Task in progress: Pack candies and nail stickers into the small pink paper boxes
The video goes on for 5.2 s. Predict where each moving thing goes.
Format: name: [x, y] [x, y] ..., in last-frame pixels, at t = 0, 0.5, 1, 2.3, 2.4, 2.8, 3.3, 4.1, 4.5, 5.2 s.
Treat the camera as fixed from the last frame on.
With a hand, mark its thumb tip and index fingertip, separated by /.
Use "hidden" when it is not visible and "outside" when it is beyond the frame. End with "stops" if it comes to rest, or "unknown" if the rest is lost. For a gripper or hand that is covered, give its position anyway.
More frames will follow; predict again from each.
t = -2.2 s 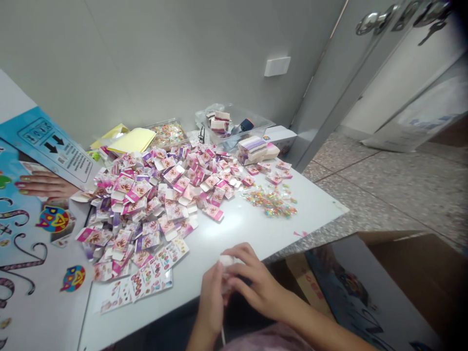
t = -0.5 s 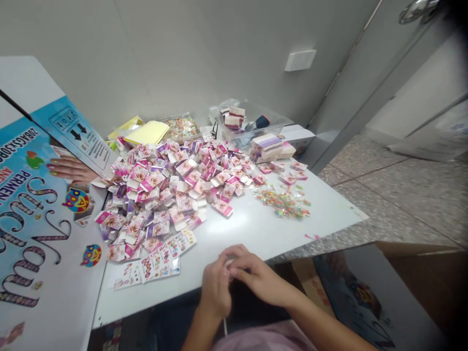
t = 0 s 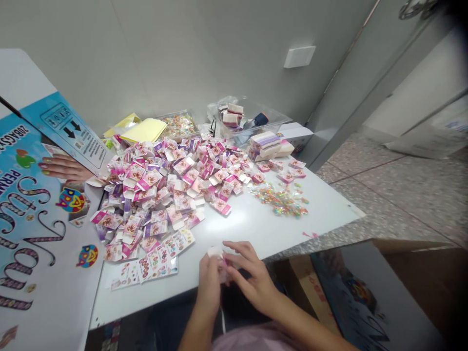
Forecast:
small pink paper box: [221, 263] [226, 276] [225, 264] [280, 184] [271, 172] stops
nail sticker sheet: [162, 269] [162, 269] [162, 269] [162, 269] [162, 269] [160, 270] [159, 272] [249, 277] [238, 276] [256, 258]
nail sticker sheet: [167, 253] [167, 253] [167, 253] [167, 253] [167, 253] [157, 264] [174, 256] [234, 248] [247, 225] [200, 236]
left hand: [221, 254]/[226, 260] [204, 248]/[229, 252] [210, 245]/[230, 249] [218, 253]/[228, 256] [214, 258]/[227, 261] [151, 335]/[174, 311] [165, 283]/[152, 276] [237, 257]/[239, 253] [226, 252]/[222, 248] [247, 244]/[250, 247]
right hand: [231, 268]/[222, 261] [226, 266]/[218, 263] [227, 259]/[222, 259] [271, 186]/[273, 177] [249, 199]/[259, 184] [170, 267]/[166, 247] [190, 246]/[192, 230] [239, 225]/[239, 217] [262, 205]/[268, 201] [264, 211]/[255, 209]

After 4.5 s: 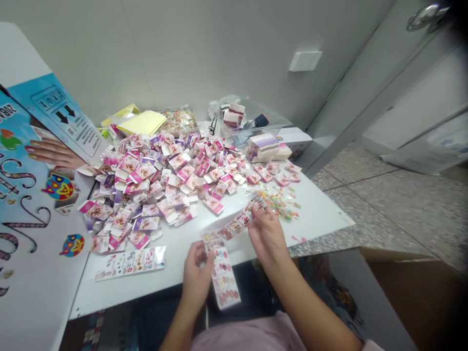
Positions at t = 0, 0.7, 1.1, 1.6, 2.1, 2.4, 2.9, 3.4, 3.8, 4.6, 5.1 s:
nail sticker sheet: [223, 275] [241, 258] [241, 250] [223, 242] [225, 252] [230, 252] [236, 241] [222, 263] [228, 252] [231, 258] [255, 268]
nail sticker sheet: [235, 225] [188, 233] stops
left hand: [213, 250]/[210, 246] [234, 243]/[237, 246] [234, 256]/[234, 254] [225, 251]/[232, 252] [226, 252]/[219, 255] [232, 254]/[234, 253] [225, 251]/[230, 251] [210, 245]/[215, 252] [224, 243]/[223, 234] [226, 265]/[230, 255] [241, 273]/[244, 282]
right hand: [252, 206]/[258, 202] [252, 212]/[244, 210] [244, 221]/[240, 221] [232, 250]/[222, 241] [239, 245]/[234, 253] [240, 244]/[236, 256] [245, 237]/[234, 228] [224, 258]/[219, 262] [234, 250]/[230, 251] [242, 245]/[238, 253] [255, 262]/[251, 273]

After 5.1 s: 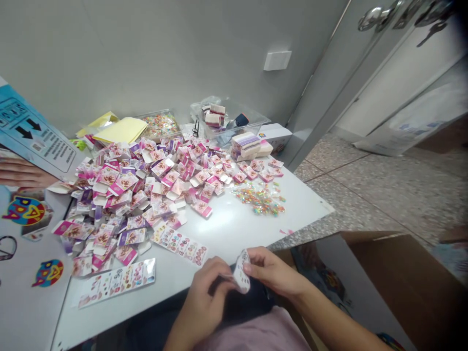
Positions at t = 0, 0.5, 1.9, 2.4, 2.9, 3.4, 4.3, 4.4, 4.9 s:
small pink paper box: [201, 209] [201, 209] [230, 231] [233, 287] [215, 260] [206, 271] [191, 276] [189, 278] [196, 284]
nail sticker sheet: [242, 272] [223, 265] [288, 195] [269, 225] [235, 278] [215, 261] hidden hidden hidden
left hand: [231, 278]/[233, 287] [227, 263]/[224, 249] [227, 230]/[237, 227] [229, 275]/[239, 279] [231, 260]/[219, 252] [227, 277]/[222, 269] [190, 262]/[201, 263] [193, 263]/[199, 268] [182, 254]/[203, 255]
right hand: [243, 266]/[241, 277] [240, 282]/[224, 266] [285, 202]/[282, 197] [274, 211]/[268, 220] [232, 260]/[227, 269] [216, 260]/[210, 260] [208, 271]/[198, 264] [203, 279]/[190, 270] [197, 273]/[191, 273]

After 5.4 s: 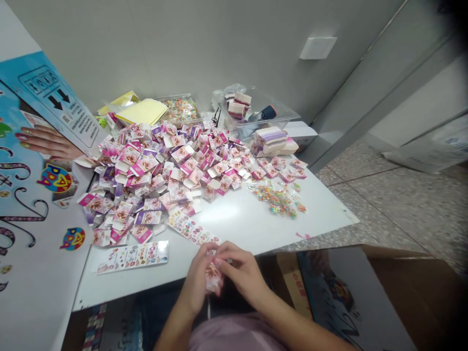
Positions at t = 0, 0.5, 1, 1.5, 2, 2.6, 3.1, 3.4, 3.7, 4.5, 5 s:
small pink paper box: [214, 276] [264, 190] hidden hidden hidden hidden hidden hidden hidden hidden hidden
small pink paper box: hidden hidden hidden hidden hidden hidden [210, 193] [210, 193] [213, 191] [223, 225] [211, 236]
nail sticker sheet: [192, 230] [192, 230] [186, 224] [210, 230] [226, 270] [226, 255] [238, 252] [287, 214] hidden hidden [240, 232]
small wrapped candy: hidden hidden hidden hidden hidden hidden hidden hidden [290, 207] [245, 225] hidden
left hand: [213, 250]/[220, 249] [203, 252]/[205, 249] [200, 287]/[205, 290] [209, 261]/[199, 252] [211, 251]/[225, 251] [221, 260]/[221, 262] [221, 262]/[213, 259] [218, 220]/[210, 211] [218, 199]/[205, 180] [232, 225]/[227, 225] [221, 232]/[215, 234]
right hand: [216, 261]/[213, 267] [273, 188]/[269, 184] [183, 242]/[198, 233] [211, 237]/[210, 234] [242, 263]/[221, 268] [234, 245]/[231, 247] [243, 249]/[234, 245] [283, 221]/[279, 212] [280, 215]/[285, 208] [249, 228]/[247, 223] [233, 229]/[235, 222]

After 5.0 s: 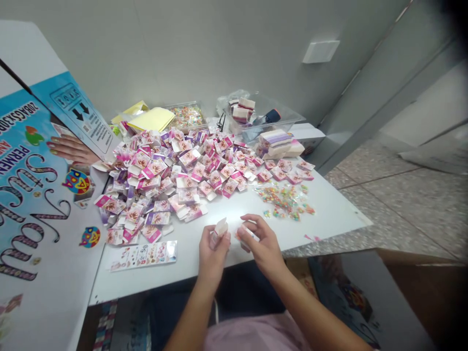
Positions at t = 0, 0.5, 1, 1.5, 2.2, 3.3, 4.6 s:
small pink paper box: [218, 234] [211, 249] [218, 260] [215, 252] [220, 271] [208, 280] hidden
nail sticker sheet: [246, 232] [241, 235] [222, 247] hidden hidden hidden hidden
nail sticker sheet: [144, 255] [144, 255] [144, 255] [144, 255] [144, 255] [144, 255] [198, 265]
left hand: [228, 232]/[222, 234] [223, 249]/[223, 248] [232, 263]/[227, 256] [229, 254]/[228, 243] [202, 243]/[225, 250] [206, 259]/[206, 253] [200, 270]/[193, 252]
right hand: [240, 228]/[242, 221] [240, 238]/[237, 228] [226, 249]/[221, 251] [228, 254]/[217, 248] [218, 257]/[217, 263] [209, 277]/[212, 277] [218, 250]/[210, 247]

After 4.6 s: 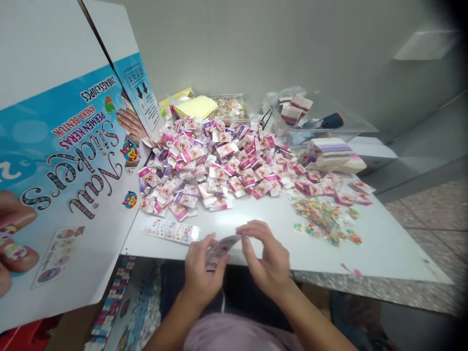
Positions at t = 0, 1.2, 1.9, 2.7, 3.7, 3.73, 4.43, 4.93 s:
small pink paper box: [219, 204] [219, 200] [244, 222] [230, 217] [219, 230] [220, 231] [217, 244] [243, 256]
nail sticker sheet: [221, 250] [291, 231] [299, 212] [287, 232] [282, 217] stops
left hand: [221, 254]/[217, 236] [240, 213]/[236, 206] [248, 224]/[249, 222] [234, 217]/[243, 211] [221, 216]/[236, 224] [222, 217]/[235, 224] [223, 236]/[225, 229] [233, 260]/[249, 248]
right hand: [247, 241]/[241, 236] [293, 243]/[284, 241] [295, 218]/[289, 221] [283, 232]/[291, 225] [247, 244]/[242, 230] [246, 244]/[242, 232] [235, 265]/[242, 249] [259, 259]/[262, 254]

